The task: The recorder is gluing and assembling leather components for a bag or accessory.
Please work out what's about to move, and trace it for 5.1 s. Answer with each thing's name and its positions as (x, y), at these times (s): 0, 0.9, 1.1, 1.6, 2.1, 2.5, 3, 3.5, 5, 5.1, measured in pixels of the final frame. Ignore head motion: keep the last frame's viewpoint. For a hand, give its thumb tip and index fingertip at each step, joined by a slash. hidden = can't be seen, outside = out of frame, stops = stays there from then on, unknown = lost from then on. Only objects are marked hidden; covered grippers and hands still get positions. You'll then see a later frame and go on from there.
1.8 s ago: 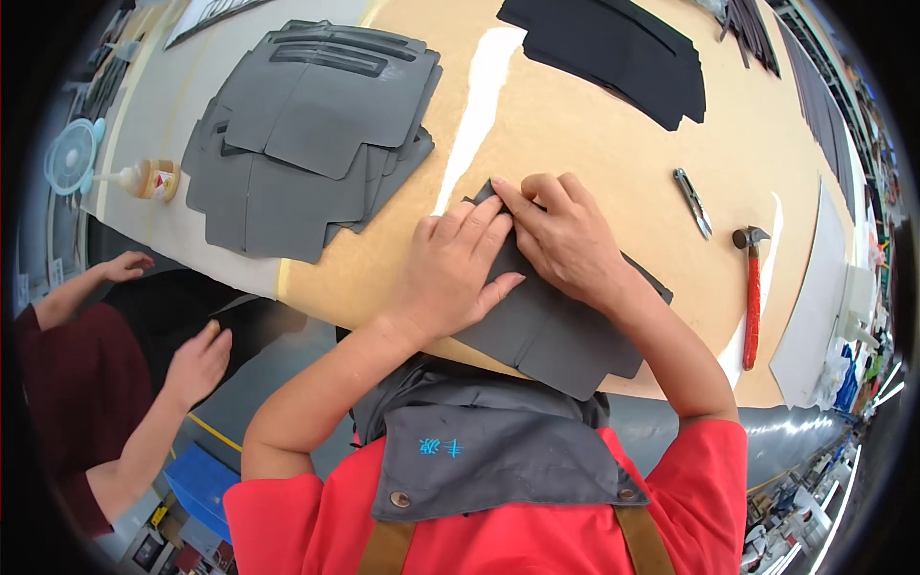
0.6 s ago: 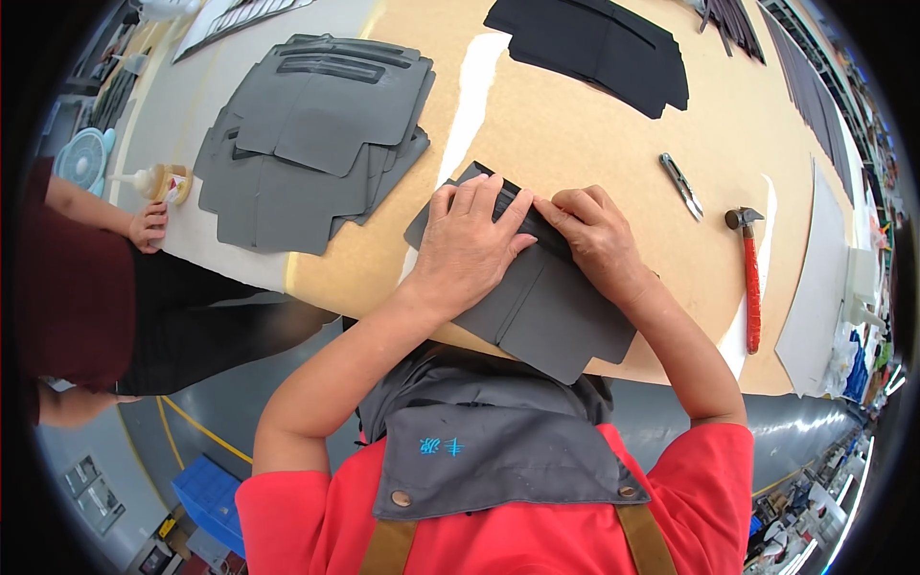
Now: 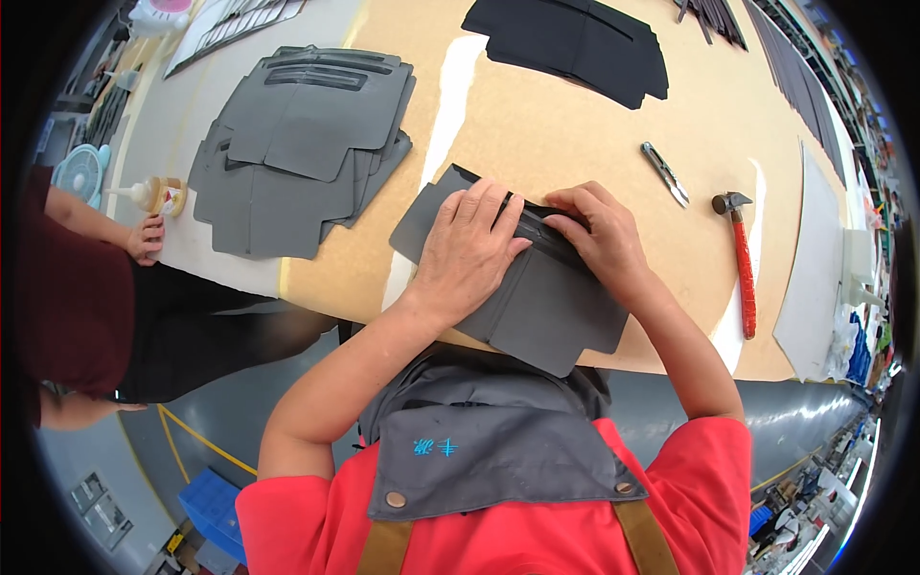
grey leather panel with zipper slot: (525, 285) (526, 287) (526, 288) (522, 289) (515, 282) (511, 280) (500, 275) (492, 269) (545, 259) (540, 257)
metal thread snips: (666, 174) (666, 174) (666, 174) (666, 174) (666, 174) (666, 174) (666, 174) (666, 174) (715, 206) (691, 219)
left hand: (523, 245)/(524, 199) (535, 254)/(538, 212) (536, 254)/(540, 212) (542, 264)/(550, 222) (544, 268)/(554, 225) (553, 275)/(566, 232) (563, 288)/(577, 246) (573, 296)/(590, 259) (507, 229)/(504, 216) (505, 223)/(502, 214)
right hand: (559, 219)/(552, 198) (572, 242)/(553, 214) (573, 246)/(557, 221) (574, 249)/(559, 231) (590, 259)/(576, 225) (597, 268)/(583, 244) (600, 275)/(588, 252) (608, 291)/(603, 265) (726, 212)/(713, 199) (714, 221)/(698, 218)

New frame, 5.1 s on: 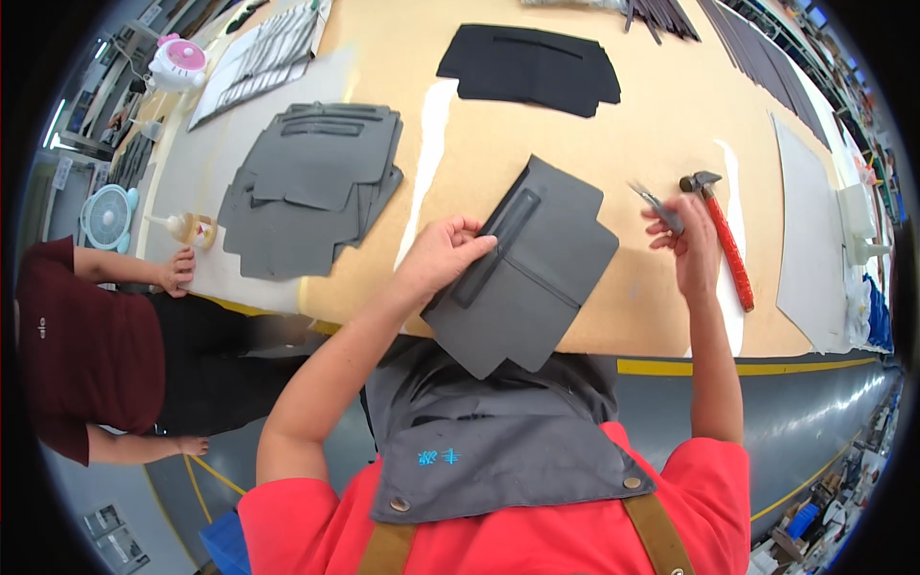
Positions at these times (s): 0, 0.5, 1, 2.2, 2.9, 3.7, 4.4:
metal thread snips: (660, 208) (582, 191) (567, 199) (561, 199) (563, 206) (558, 198) (528, 255)
left hand: (491, 239)/(490, 234) (501, 237)/(502, 235) (504, 234)/(506, 238) (501, 241)/(505, 240) (493, 246)/(501, 253) (489, 243)/(495, 251) (489, 238)/(497, 244)
right hand: (678, 202)/(665, 206) (574, 206)/(568, 205) (550, 206)/(543, 209) (545, 205)/(538, 213) (545, 214)/(538, 223) (543, 203)/(533, 213) (539, 269)/(535, 242)

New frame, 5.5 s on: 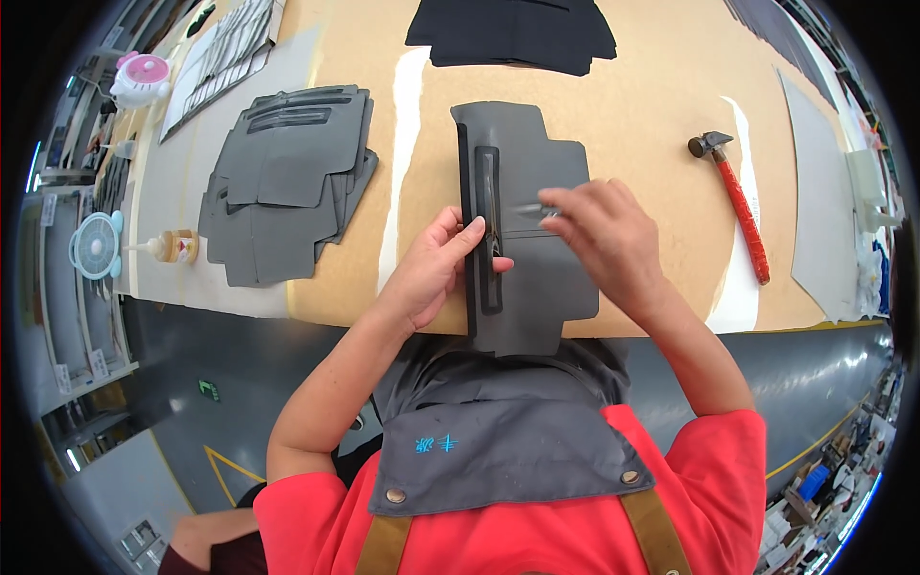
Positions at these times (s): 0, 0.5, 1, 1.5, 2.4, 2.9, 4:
grey leather panel with zipper slot: (526, 230) (529, 224) (522, 222) (516, 233) (533, 237) (531, 238) (526, 206)
metal thread snips: (543, 211) (554, 181) (549, 186) (534, 215) (552, 153) (562, 161) (508, 220)
left hand: (479, 218)/(488, 219) (442, 214)/(455, 221) (466, 203)/(471, 212) (477, 199)/(478, 210) (478, 200)/(485, 220) (475, 201)/(481, 216) (469, 213)/(482, 207)
right hand: (550, 222)/(557, 199) (532, 176)/(540, 206) (525, 184)/(537, 209) (513, 210)/(520, 226) (530, 162)/(531, 195) (537, 166)/(532, 193) (520, 221)/(517, 230)

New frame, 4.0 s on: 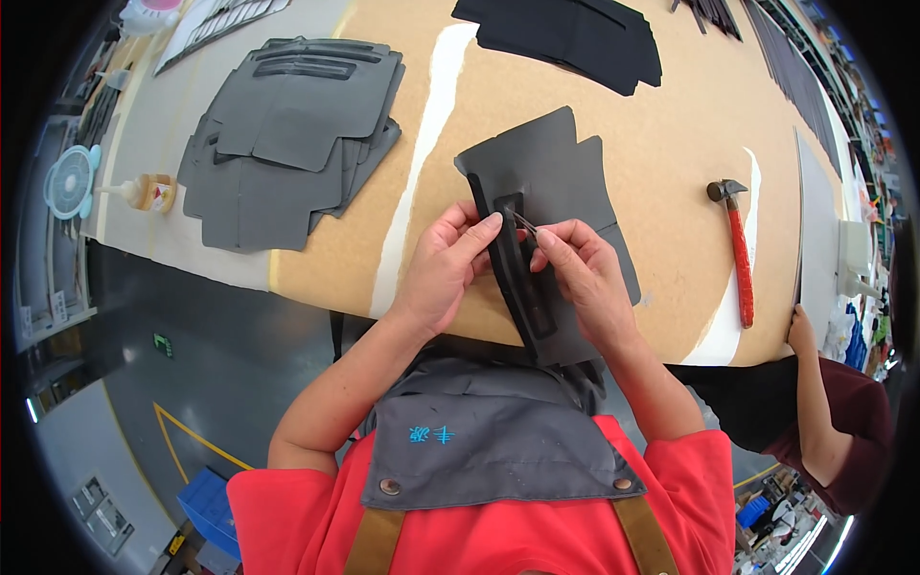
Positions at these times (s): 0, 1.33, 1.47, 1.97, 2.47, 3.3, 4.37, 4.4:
left hand: (493, 213)/(504, 209) (490, 221)/(503, 214) (490, 221)/(503, 214) (487, 222)/(497, 215) stops

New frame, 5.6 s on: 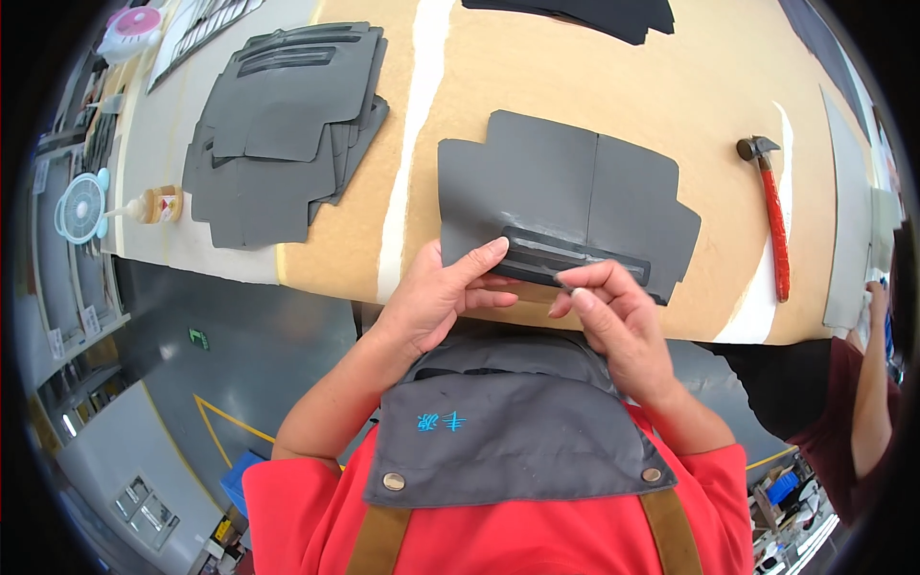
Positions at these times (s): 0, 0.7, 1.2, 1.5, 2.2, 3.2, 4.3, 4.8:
left hand: (504, 240)/(503, 241) (518, 263)/(522, 259) (517, 265)/(526, 260) (517, 265)/(526, 260) (516, 267)/(524, 259) (517, 270)/(516, 260) stops

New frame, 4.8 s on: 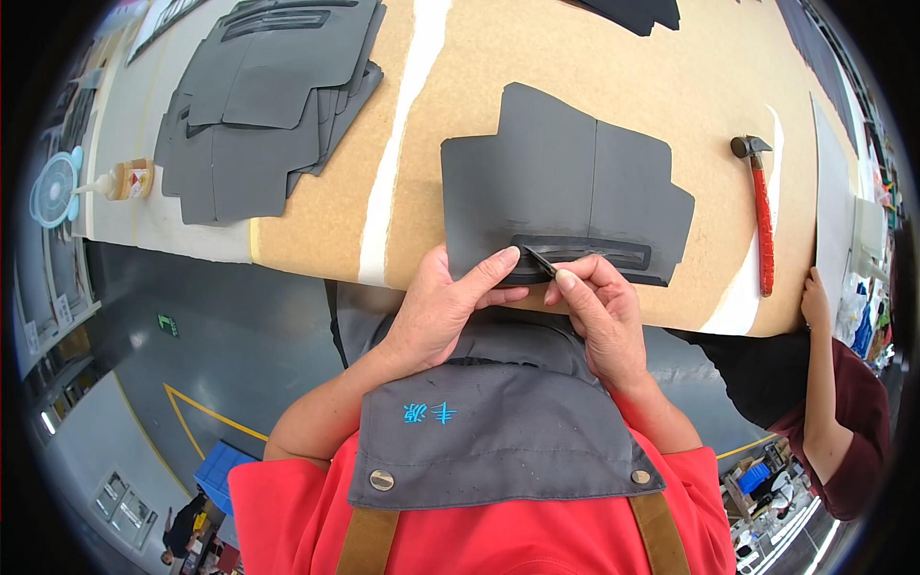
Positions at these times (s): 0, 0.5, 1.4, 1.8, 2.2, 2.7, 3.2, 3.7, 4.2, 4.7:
grey leather panel with zipper slot: (574, 193) (574, 193) (576, 187) (566, 173) (536, 190) (554, 222) (528, 241) (519, 234) stops
metal thread snips: (542, 263) (543, 263) (560, 277) (605, 188) (550, 112) (524, 132) (574, 162) (577, 173) (574, 163) (562, 171)
left hand: (514, 250)/(505, 238) (514, 250)/(510, 236) (507, 238)/(502, 218) (596, 12)/outside (439, 99)/(437, 76) (452, 224)/(410, 149) (493, 195)/(486, 162) (493, 188)/(488, 173) (488, 195)/(491, 176) (506, 197)/(501, 191)
right hand: (565, 275)/(553, 277) (565, 276)/(553, 276) (576, 292)/(574, 271) (598, 182)/(579, 187) (570, 124)/(555, 104) (534, 159)/(531, 130) (556, 182)/(566, 183) (552, 179)/(559, 182) (557, 181)/(561, 188) (539, 185)/(541, 194)

